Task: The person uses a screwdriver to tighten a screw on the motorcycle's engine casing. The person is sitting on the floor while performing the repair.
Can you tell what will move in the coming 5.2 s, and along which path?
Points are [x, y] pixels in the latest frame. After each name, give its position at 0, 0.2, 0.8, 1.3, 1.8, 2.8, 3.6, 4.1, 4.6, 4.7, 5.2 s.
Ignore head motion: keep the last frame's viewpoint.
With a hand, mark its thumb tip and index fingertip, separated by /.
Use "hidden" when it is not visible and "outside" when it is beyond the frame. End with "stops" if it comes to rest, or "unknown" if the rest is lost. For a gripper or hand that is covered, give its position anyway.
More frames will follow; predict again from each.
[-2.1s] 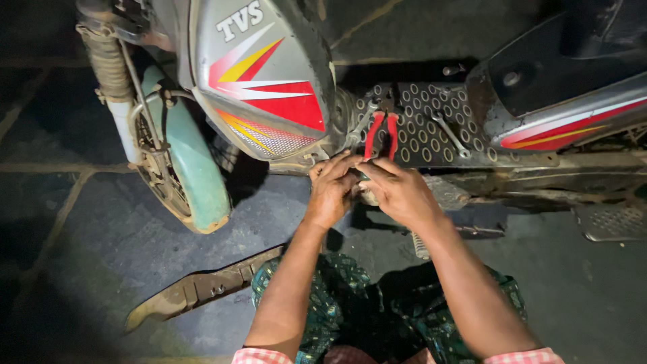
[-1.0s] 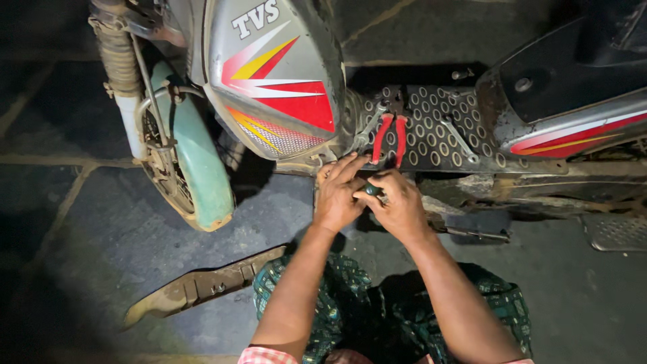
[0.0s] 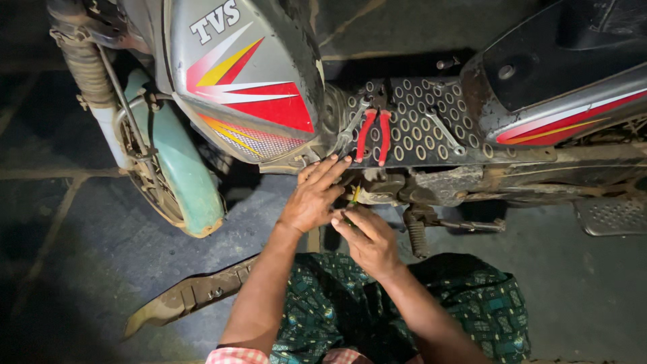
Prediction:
green-handled screwdriver with yellow shaft: [352, 205] [353, 205] [351, 208] hidden hidden [354, 205] [368, 194] stops
left hand: [338, 207]/[341, 191] [340, 214]/[346, 187] [348, 223]/[350, 204] [349, 213]/[360, 186] [349, 212]/[365, 190] [352, 213]/[357, 197] [362, 216]/[370, 196] [357, 204]/[368, 184] [359, 201]/[360, 186] [361, 201]/[364, 186] [355, 202]/[358, 192]
right hand: [344, 226]/[335, 219] [346, 236]/[339, 222] [330, 231]/[346, 223] [350, 214]/[349, 206] [350, 222]/[347, 206] [348, 217]/[355, 206] [351, 224]/[356, 219] [339, 215]/[348, 205] [346, 214]/[364, 211] [346, 214]/[364, 210] [342, 223]/[348, 218]

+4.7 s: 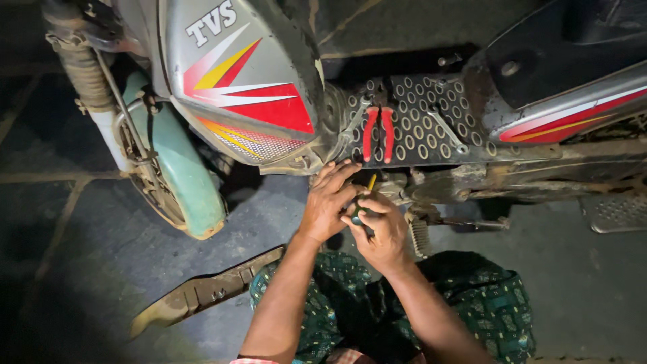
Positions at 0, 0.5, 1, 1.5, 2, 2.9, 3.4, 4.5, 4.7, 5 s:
green-handled screwdriver with yellow shaft: [363, 200] [364, 200] [368, 196] [362, 202] [368, 209] [371, 204] [375, 190] stops
left hand: [360, 204]/[363, 189] [355, 205]/[358, 194] [359, 206]/[368, 191] [358, 204]/[365, 186] [371, 216]/[373, 194] [372, 217]/[374, 190] [374, 216]/[377, 194] [383, 218]/[383, 196] [384, 222]/[385, 199] [383, 220]/[381, 201]
right hand: [346, 218]/[363, 214] [342, 227]/[347, 223] [346, 231]/[347, 220] [356, 223]/[352, 221] [362, 228]/[361, 219] [367, 222]/[363, 218] [362, 227]/[362, 217] [361, 231]/[363, 222] stops

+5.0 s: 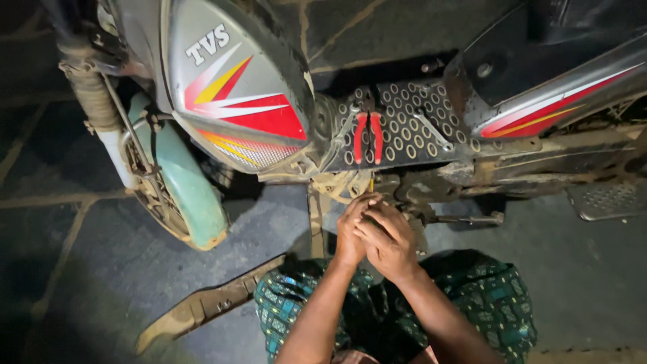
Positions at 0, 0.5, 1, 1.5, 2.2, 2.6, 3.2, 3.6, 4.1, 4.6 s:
green-handled screwdriver with yellow shaft: [371, 188] [371, 209] [371, 217] [384, 210] [413, 182] [411, 182] [408, 179] [408, 185] [414, 174] [424, 174]
left hand: [379, 215]/[376, 196] [378, 212]/[376, 198] [378, 209]/[376, 191] [388, 217]/[387, 204] [406, 194]/[421, 160] [407, 189]/[411, 163] [403, 193]/[416, 153] [409, 190]/[411, 160] [407, 188]/[412, 163] [410, 183]/[415, 165]
right hand: [359, 229]/[359, 220] [357, 230]/[370, 221] [357, 225]/[371, 215] [379, 230]/[380, 224] [409, 187]/[421, 175] [412, 188]/[417, 169] [411, 184]/[413, 169] [389, 186]/[416, 177] [421, 187]/[424, 176] [431, 187]/[437, 170]

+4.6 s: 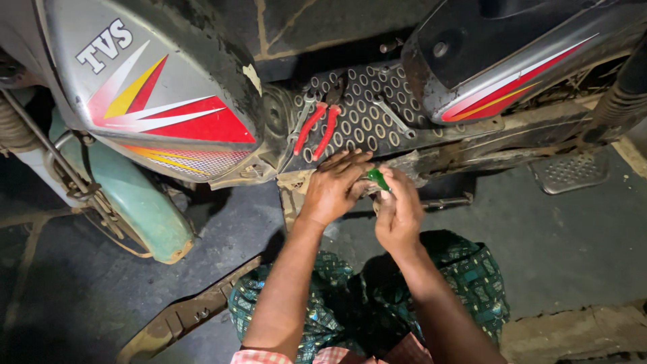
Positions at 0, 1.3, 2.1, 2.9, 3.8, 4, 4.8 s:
green-handled screwdriver with yellow shaft: [375, 177] [381, 178] [402, 174] [385, 169] [401, 173] [393, 173] [400, 179]
left hand: [367, 184]/[370, 165] [370, 186]/[369, 157] [381, 192]/[376, 153] [375, 181]/[382, 151] [385, 187]/[382, 163] [377, 184]/[380, 164] [377, 189]/[380, 164]
right hand: [384, 189]/[387, 172] [372, 185]/[396, 175] [402, 181]/[417, 173] [390, 180]/[389, 160] [385, 172]/[412, 173] [375, 178]/[400, 166] [392, 177]/[400, 170]

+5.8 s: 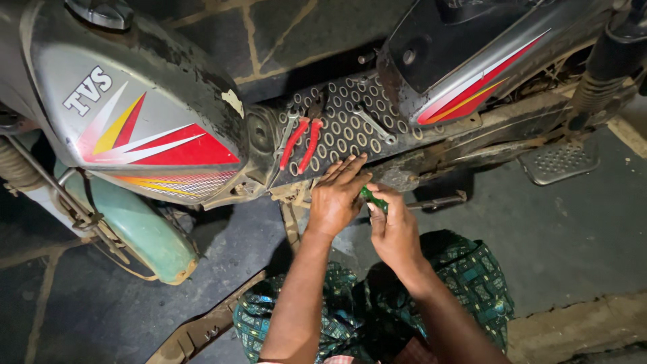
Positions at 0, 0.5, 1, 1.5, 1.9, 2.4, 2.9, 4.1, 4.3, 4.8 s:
green-handled screwdriver with yellow shaft: [372, 198] [366, 206] [364, 207] [367, 208] [367, 194] [397, 178] [393, 176] [378, 181] [393, 181] [386, 174]
left hand: [361, 197]/[369, 174] [361, 196]/[368, 173] [364, 193]/[366, 178] [364, 195]/[367, 177] [363, 199]/[366, 169] [364, 188]/[368, 161] [378, 183]/[384, 163] [374, 191]/[378, 167] [380, 191]/[376, 171] [373, 179]/[376, 155]
right hand: [372, 205]/[379, 192] [361, 204]/[363, 193] [362, 208]/[361, 194] [360, 206]/[363, 194] [355, 198]/[371, 187] [393, 179]/[402, 171] [385, 177]/[398, 170] [368, 185]/[387, 182] [377, 179]/[397, 175] [387, 176]/[392, 166]

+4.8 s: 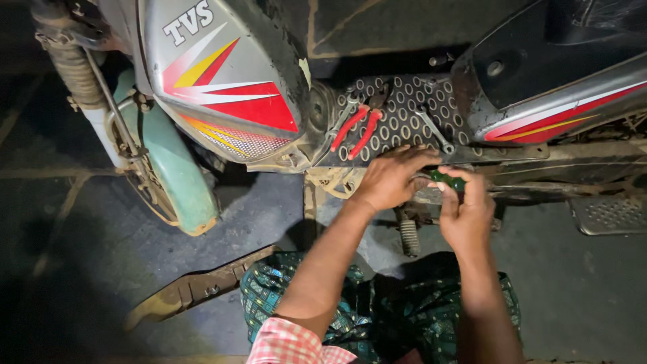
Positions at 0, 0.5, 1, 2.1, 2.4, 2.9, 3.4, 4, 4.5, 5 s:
green-handled screwdriver with yellow shaft: [444, 179] [453, 175] [449, 172] [435, 189] [435, 177] [443, 185] [440, 194] [436, 191] [433, 189] [428, 176]
left hand: [425, 181]/[435, 158] [410, 167]/[437, 160] [418, 157]/[434, 149] [418, 186]/[440, 171] [423, 188]/[440, 171] [426, 191]/[443, 172] [420, 194]/[429, 181] [416, 192]/[439, 174] [420, 193]/[438, 177] [424, 196]/[441, 164]
right hand: [444, 181]/[453, 172] [444, 173]/[463, 173] [441, 172]/[462, 163] [421, 189]/[439, 181] [425, 188]/[435, 178] [443, 197]/[447, 186] [440, 202]/[455, 195] [424, 193]/[448, 189] [421, 190]/[443, 182] [436, 181]/[433, 163]

